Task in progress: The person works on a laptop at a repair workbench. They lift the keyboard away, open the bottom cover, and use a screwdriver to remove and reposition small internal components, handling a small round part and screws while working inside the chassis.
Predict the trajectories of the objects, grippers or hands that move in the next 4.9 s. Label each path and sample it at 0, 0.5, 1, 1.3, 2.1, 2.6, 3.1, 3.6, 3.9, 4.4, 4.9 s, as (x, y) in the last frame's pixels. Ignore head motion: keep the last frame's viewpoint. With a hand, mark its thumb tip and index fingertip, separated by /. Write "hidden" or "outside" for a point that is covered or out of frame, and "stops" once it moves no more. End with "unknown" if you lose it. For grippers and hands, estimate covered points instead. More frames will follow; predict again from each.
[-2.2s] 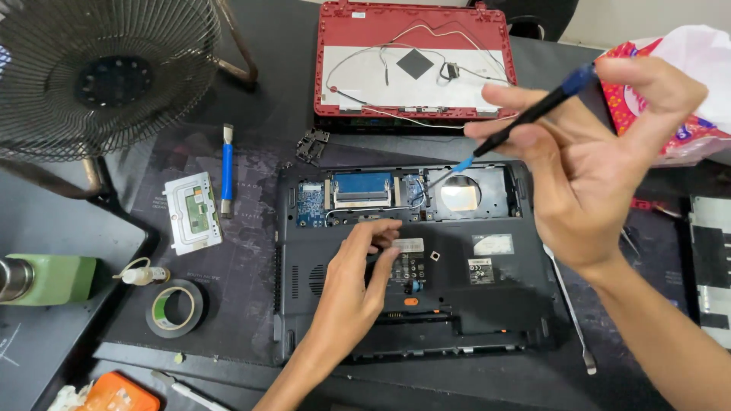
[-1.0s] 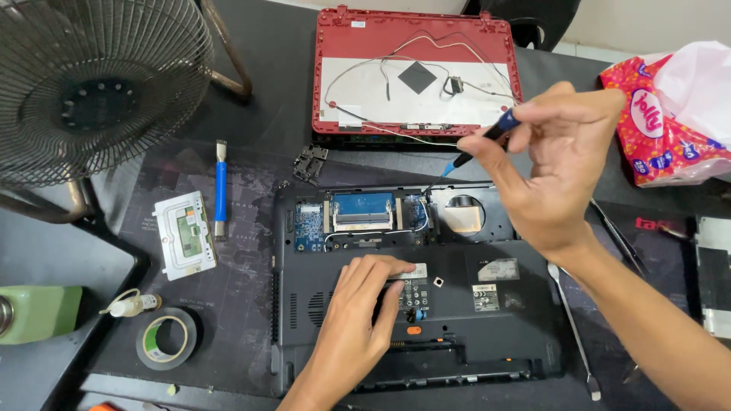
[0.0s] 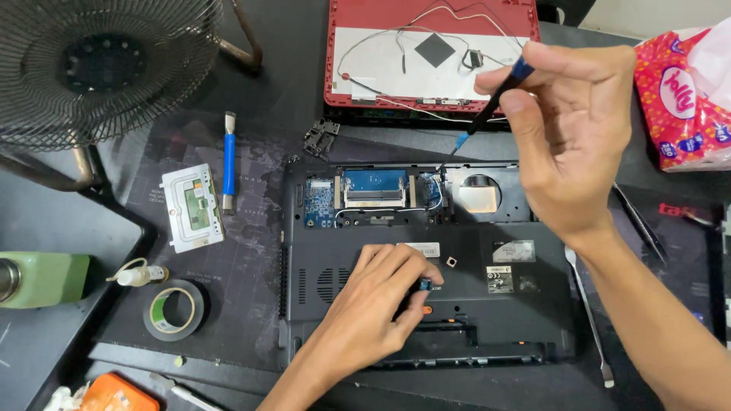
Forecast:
black and blue screwdriver: (480, 121) (482, 123) (486, 125) (485, 123) (483, 125) (480, 143) (545, 154) outside outside outside outside
small round blue part: (424, 284) (418, 278) (411, 271) (412, 271) (413, 272) (414, 272) (412, 277) (509, 300) (564, 313) (649, 333) (639, 327)
black laptop bottom cover panel: (728, 274) (728, 274) (728, 274) (728, 274) (728, 274) (728, 274) (728, 274) (728, 274) (728, 274) outside outside
left hand: (425, 302)/(432, 281) (413, 286)/(433, 264) (421, 284)/(427, 253) (423, 284)/(431, 251) (421, 283)/(429, 263) (422, 286)/(431, 264) (423, 292)/(433, 272) (553, 332)/(568, 319) (648, 347)/(680, 338) (635, 360)/(681, 344) (648, 358)/outside
right hand: (504, 96)/(544, 69) (501, 106)/(555, 69) (500, 106)/(551, 79) (503, 110)/(553, 84) (497, 112)/(543, 85) (491, 125)/(524, 110) (586, 138)/(633, 125) outside outside outside outside

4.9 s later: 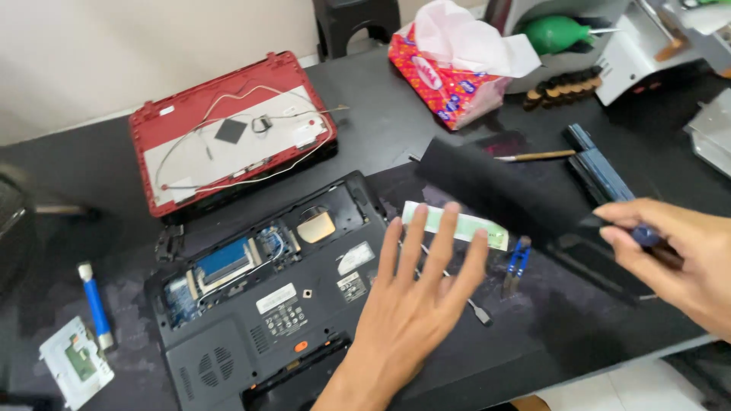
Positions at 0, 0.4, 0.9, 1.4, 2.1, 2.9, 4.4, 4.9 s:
black and blue screwdriver: (657, 244) (451, 307) (307, 212) (284, 177) (304, 187) (360, 218) (522, 179) (510, 159)
black laptop bottom cover panel: (531, 215) (382, 312) (255, 257) (250, 230) (256, 235) (272, 243) (260, 245) (260, 245)
left hand: (434, 286)/(467, 234) (321, 362)/(318, 295) (148, 350)/(124, 295) (118, 311)/(115, 287) (129, 319)/(124, 290) (157, 323)/(148, 296) (355, 275)/(341, 242) (439, 274)/(427, 251)
right hand: (604, 241)/(600, 220) (418, 335)/(387, 261) (297, 279)/(261, 232) (270, 237)/(250, 212) (287, 239)/(278, 201) (350, 234)/(313, 197) (486, 170)/(483, 156) (514, 163)/(515, 149)

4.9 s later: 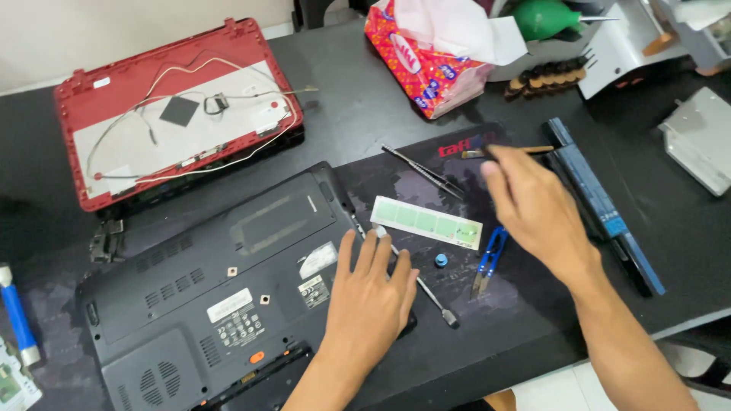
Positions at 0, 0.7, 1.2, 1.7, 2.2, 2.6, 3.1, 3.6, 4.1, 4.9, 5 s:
black and blue screwdriver: (491, 156) (503, 195) stops
black laptop bottom cover panel: (217, 249) (217, 249) (217, 249) (217, 249) (217, 249) (217, 249) (217, 249) (217, 249) (184, 280) (159, 286) (158, 293)
silver optical drive: (699, 139) (699, 139) (711, 137) (715, 206) (413, 269) (365, 247) (385, 213) (365, 216) (355, 231) (373, 195) (373, 198)
black laptop: (242, 308) (242, 308) (242, 308) (242, 308) (242, 308) (242, 308) (242, 308) (239, 309) (226, 332) (203, 328) (204, 332)
left hand: (414, 278)/(402, 253) (447, 266)/(443, 238) (554, 262)/(559, 234) (584, 278)/(571, 241) (362, 257)/(374, 227) (187, 251)/(184, 240) (208, 270)/(156, 257) (240, 200)/(211, 210) (219, 196)/(206, 223) (173, 195)/(183, 237) (172, 196)/(178, 237)
right hand: (496, 162)/(497, 146) (584, 200)/(592, 168) (675, 183)/(720, 115) (675, 259)/outside (448, 285)/(477, 198) (395, 231)/(381, 219) (407, 193)/(403, 186) (386, 192)/(380, 183) (386, 200)/(373, 195) (402, 184)/(398, 131) (399, 186)/(394, 132)

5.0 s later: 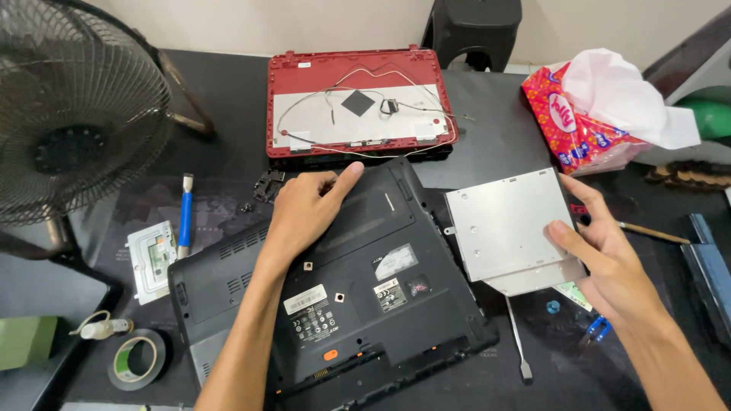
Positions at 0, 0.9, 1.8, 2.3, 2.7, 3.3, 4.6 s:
black and blue screwdriver: (628, 273) (628, 273) (591, 230) (600, 231) (639, 202) (645, 213) (654, 192)
small round blue part: (553, 307) (553, 307) (553, 307) (553, 307) (553, 307) (578, 304) (520, 285)
black laptop bottom cover panel: (299, 243) (304, 242) (313, 245) (322, 250) stops
silver optical drive: (514, 231) (480, 268) hidden hidden hidden hidden hidden
black laptop: (329, 291) (327, 294) (326, 300) (339, 304) stops
left hand: (356, 167)/(332, 203) (374, 174)/(345, 210) (381, 192)/(352, 196) (454, 246)/(445, 233) (537, 319)/(551, 301) (578, 305)/(589, 297) (498, 315)/(509, 303)
right hand: (552, 228)/(555, 179) (490, 267)/(483, 225) (591, 246)/(600, 227) (615, 247)/(623, 223) (656, 211)/(669, 196) (673, 213)/(677, 200) (669, 206)/(659, 193)

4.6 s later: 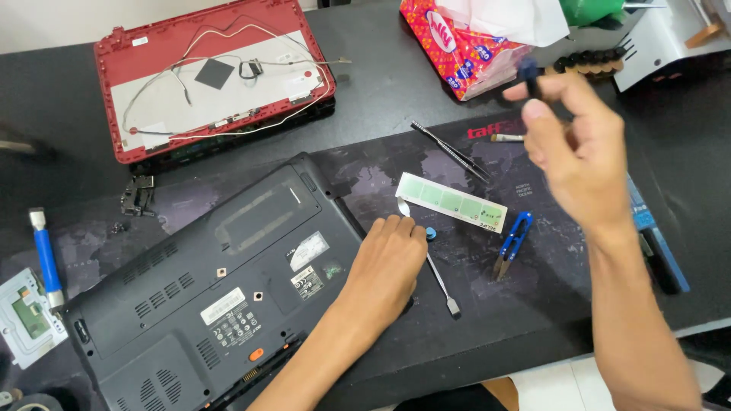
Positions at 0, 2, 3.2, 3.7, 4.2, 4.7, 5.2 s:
black and blue screwdriver: (535, 94) hidden (186, 104) (259, 66) (290, 35) outside outside
black laptop bottom cover panel: (206, 253) (206, 253) (206, 253) (198, 239) (161, 252) (202, 314) (203, 314)
tiny screw: hidden (106, 242) (148, 205) (201, 175) (231, 148) hidden hidden
left hand: (409, 259)/(416, 245) (104, 253)/(97, 246) (198, 275)/(150, 221) (207, 267)/(195, 219) (183, 280)/(154, 226) (230, 335)/(202, 286) (233, 335)/(203, 296)

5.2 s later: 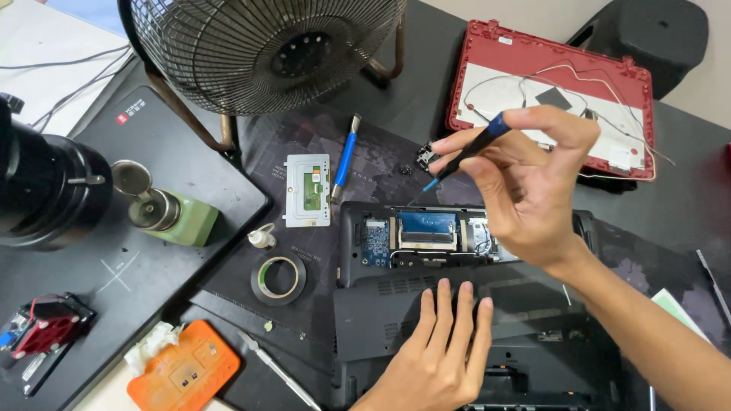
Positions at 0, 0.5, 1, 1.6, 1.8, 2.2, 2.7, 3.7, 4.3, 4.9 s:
black and blue screwdriver: (453, 164) (429, 166) (416, 182) (414, 175) (414, 173) (416, 178) (411, 178) (414, 187) (624, 321) (645, 280)
black laptop bottom cover panel: (463, 312) (458, 311) (458, 313) (459, 312) (459, 312) (459, 314) (460, 315) (462, 319) (456, 300) (510, 228)
left hand: (474, 346)/(476, 298) (475, 346)/(476, 297) (474, 346)/(476, 297) (475, 346)/(477, 299) (476, 346)/(477, 300) (476, 347)/(478, 300) (476, 347)/(480, 300) (474, 348)/(482, 300) (472, 338)/(486, 285) (402, 241)/(414, 215)
right hand: (470, 160)/(514, 120) (426, 179)/(481, 128) (418, 193)/(460, 148) (430, 169)/(454, 134) (430, 167)/(450, 135) (430, 174)/(463, 135) (425, 181)/(449, 152) (424, 186)/(442, 164) (566, 343)/(555, 287) (616, 271)/(595, 235)

